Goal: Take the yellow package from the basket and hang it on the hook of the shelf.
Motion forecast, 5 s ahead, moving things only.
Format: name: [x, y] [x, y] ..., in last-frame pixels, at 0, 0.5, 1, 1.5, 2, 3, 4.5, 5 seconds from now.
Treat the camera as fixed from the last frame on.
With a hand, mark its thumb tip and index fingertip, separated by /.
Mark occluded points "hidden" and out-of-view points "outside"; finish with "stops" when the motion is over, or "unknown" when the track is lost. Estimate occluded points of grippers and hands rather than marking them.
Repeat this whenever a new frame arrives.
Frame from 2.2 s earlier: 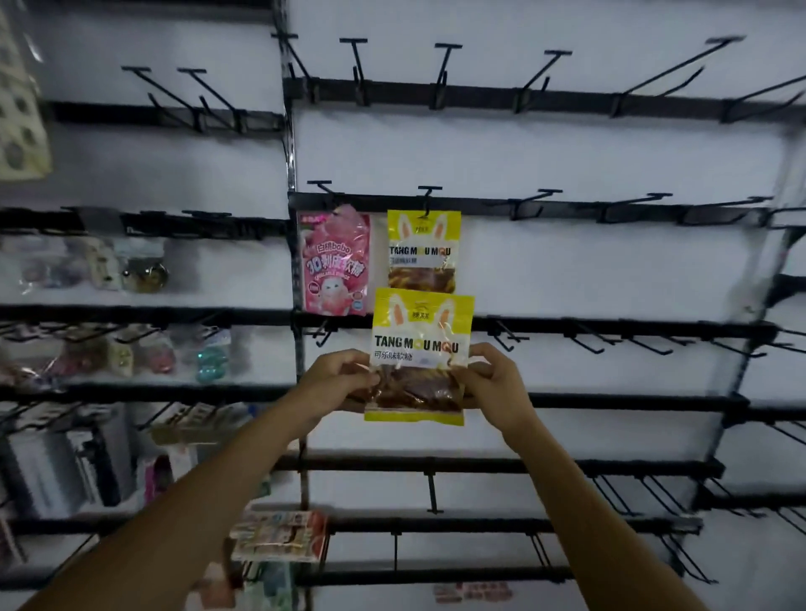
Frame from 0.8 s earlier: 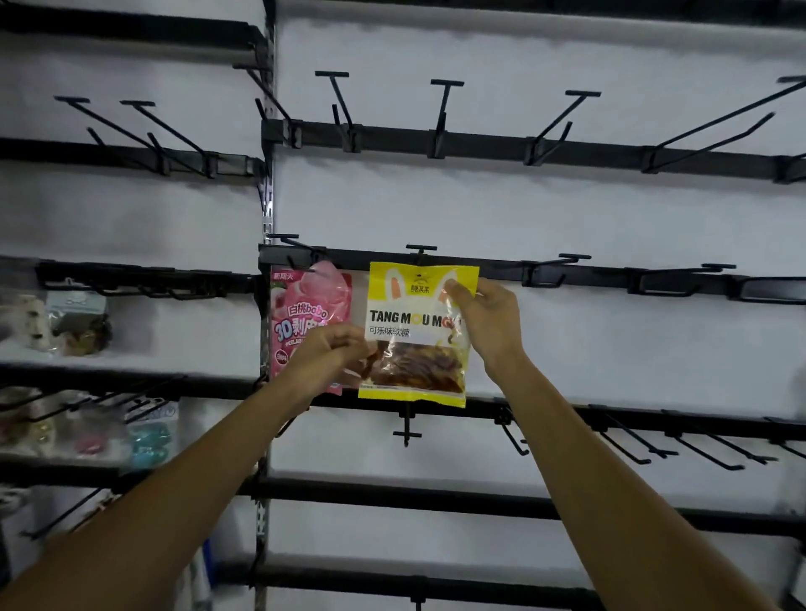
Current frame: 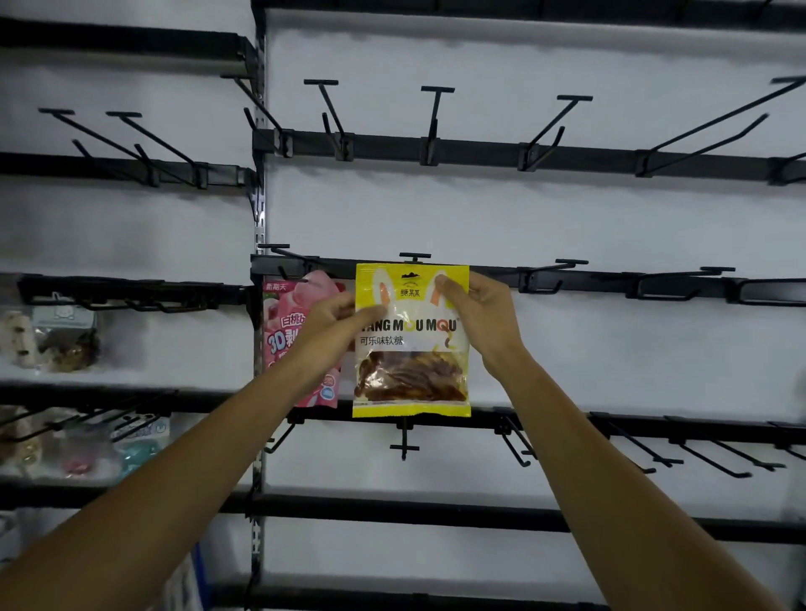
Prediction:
left hand: [381, 309]/[385, 301] [378, 277]/[377, 294] [384, 298]/[382, 300] [368, 354]/[365, 351] [371, 485]/[382, 467] outside outside outside
right hand: [442, 276]/[436, 300] [447, 282]/[440, 303] [439, 293]/[436, 312] [440, 345]/[452, 347] [417, 495]/[427, 484] outside outside outside

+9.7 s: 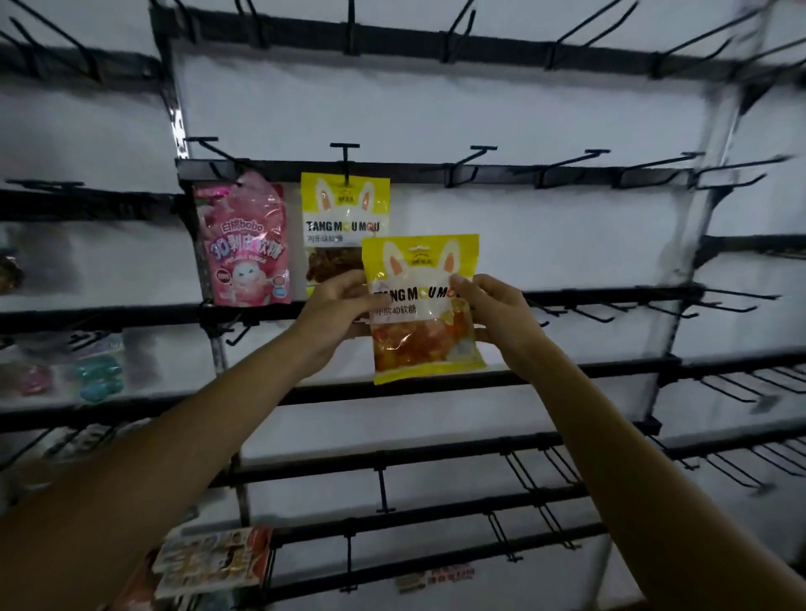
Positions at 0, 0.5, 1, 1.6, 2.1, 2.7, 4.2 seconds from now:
yellow bear gummy packet: [423, 307] [507, 262] [590, 225] [600, 216] [613, 219] [590, 224] [569, 228]
left hand: [390, 299]/[391, 284] [466, 243]/[443, 237] [529, 217]/[532, 209] [554, 182]/[557, 195] [568, 169]/[572, 192] [542, 190]/[545, 202] [375, 386]/[362, 356]
right hand: [454, 275]/[452, 296] [526, 238]/[520, 257] [599, 192]/[586, 210] [606, 183]/[597, 198] [607, 177]/[596, 195] [584, 185]/[582, 203] [407, 369]/[397, 336]

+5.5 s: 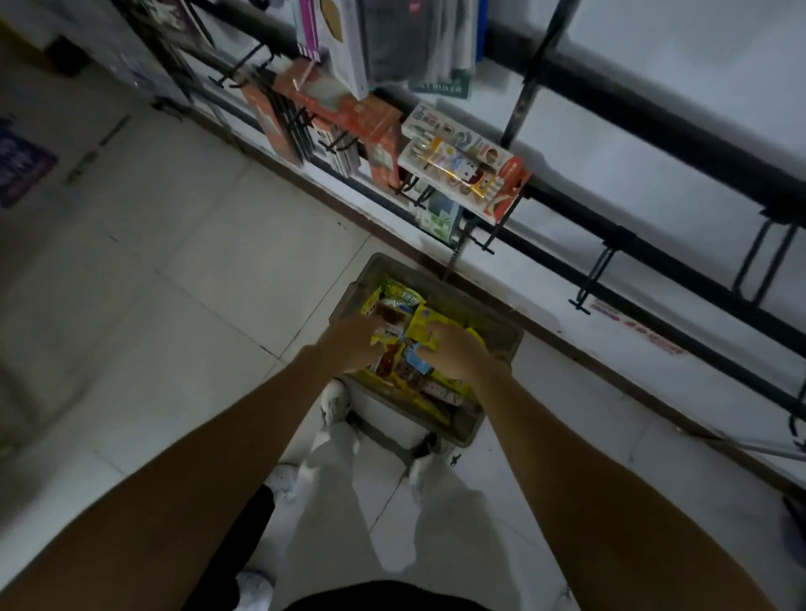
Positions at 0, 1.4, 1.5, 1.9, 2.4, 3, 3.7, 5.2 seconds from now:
yellow bear gummy packet: [382, 359] [374, 355] [374, 356] [378, 350] [380, 346] [379, 332] outside hidden
left hand: [379, 339]/[384, 317] [362, 350]/[361, 342] [363, 350]/[365, 348] [373, 344]/[374, 343] [348, 325]/[351, 317] [350, 345]/[355, 335] [601, 435]/[634, 406] unknown
right hand: [418, 346]/[427, 323] [389, 341]/[389, 337] [389, 342]/[388, 339] [388, 356]/[391, 350] [392, 356]/[397, 352] [392, 351]/[394, 345] [782, 529]/[782, 516] unknown

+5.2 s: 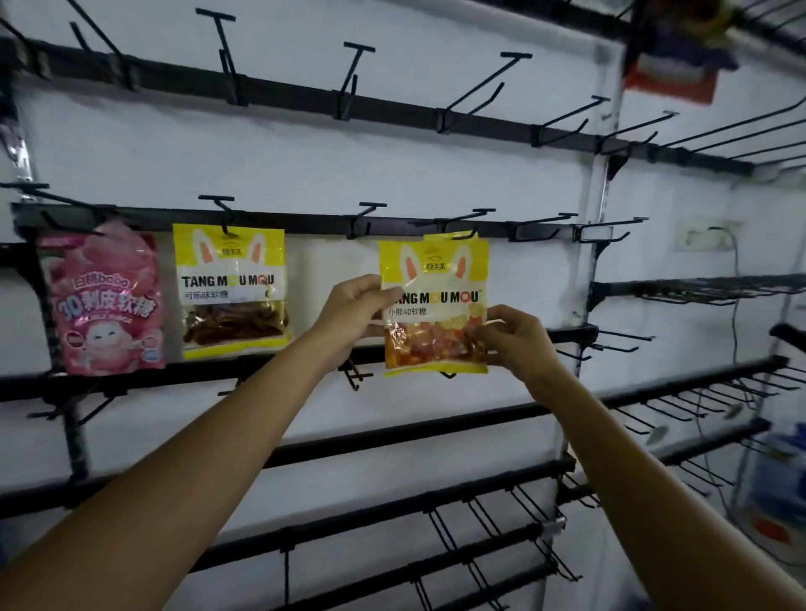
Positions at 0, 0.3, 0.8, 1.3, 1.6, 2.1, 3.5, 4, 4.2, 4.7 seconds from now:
yellow bear gummy packet: [435, 306] [470, 303] [492, 275] [481, 280] [468, 282] [449, 279] stops
left hand: [400, 292]/[398, 296] [440, 281]/[437, 287] [451, 244]/[451, 258] [443, 244]/[444, 254] [431, 253]/[425, 264] [418, 269]/[411, 282] outside outside outside outside
right hand: [469, 328]/[470, 326] [495, 277]/[489, 283] [506, 234]/[507, 251] [493, 236]/[491, 254] [478, 242]/[479, 259] [468, 268]/[472, 281] outside outside outside outside

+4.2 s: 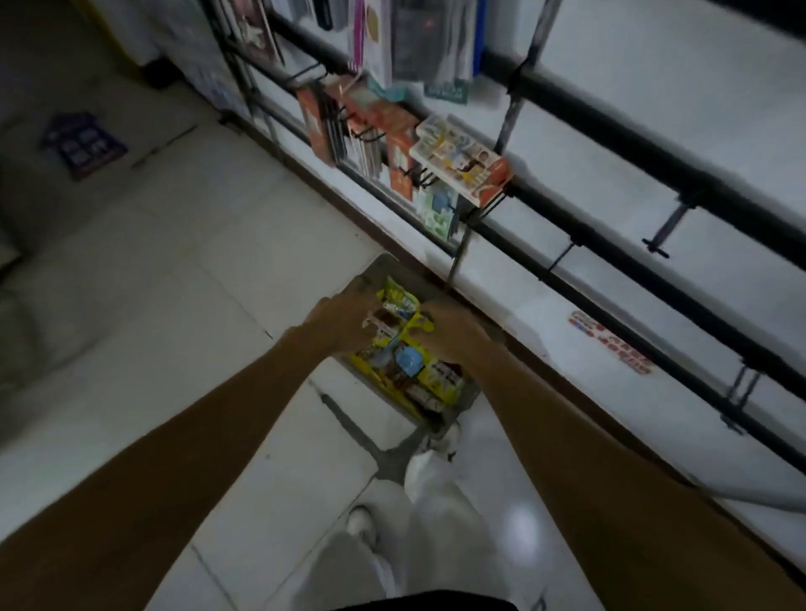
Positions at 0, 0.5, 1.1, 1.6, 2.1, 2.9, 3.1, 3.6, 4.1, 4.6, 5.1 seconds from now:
yellow cola gummy packet: [417, 331] [417, 331] [424, 334] [408, 341] [396, 348] [376, 314] [401, 288] hidden hidden hidden hidden
left hand: [375, 318]/[376, 310] [373, 338]/[377, 333] [397, 349]/[403, 345] [397, 351]/[399, 337] [377, 348]/[376, 344] [346, 317]/[353, 311] [358, 297]/[364, 285] outside unknown
right hand: [404, 329]/[419, 315] [408, 341]/[416, 330] [416, 356]/[422, 342] [417, 348]/[417, 349] [410, 343]/[414, 335] [382, 336]/[392, 335] [411, 321]/[412, 316] unknown

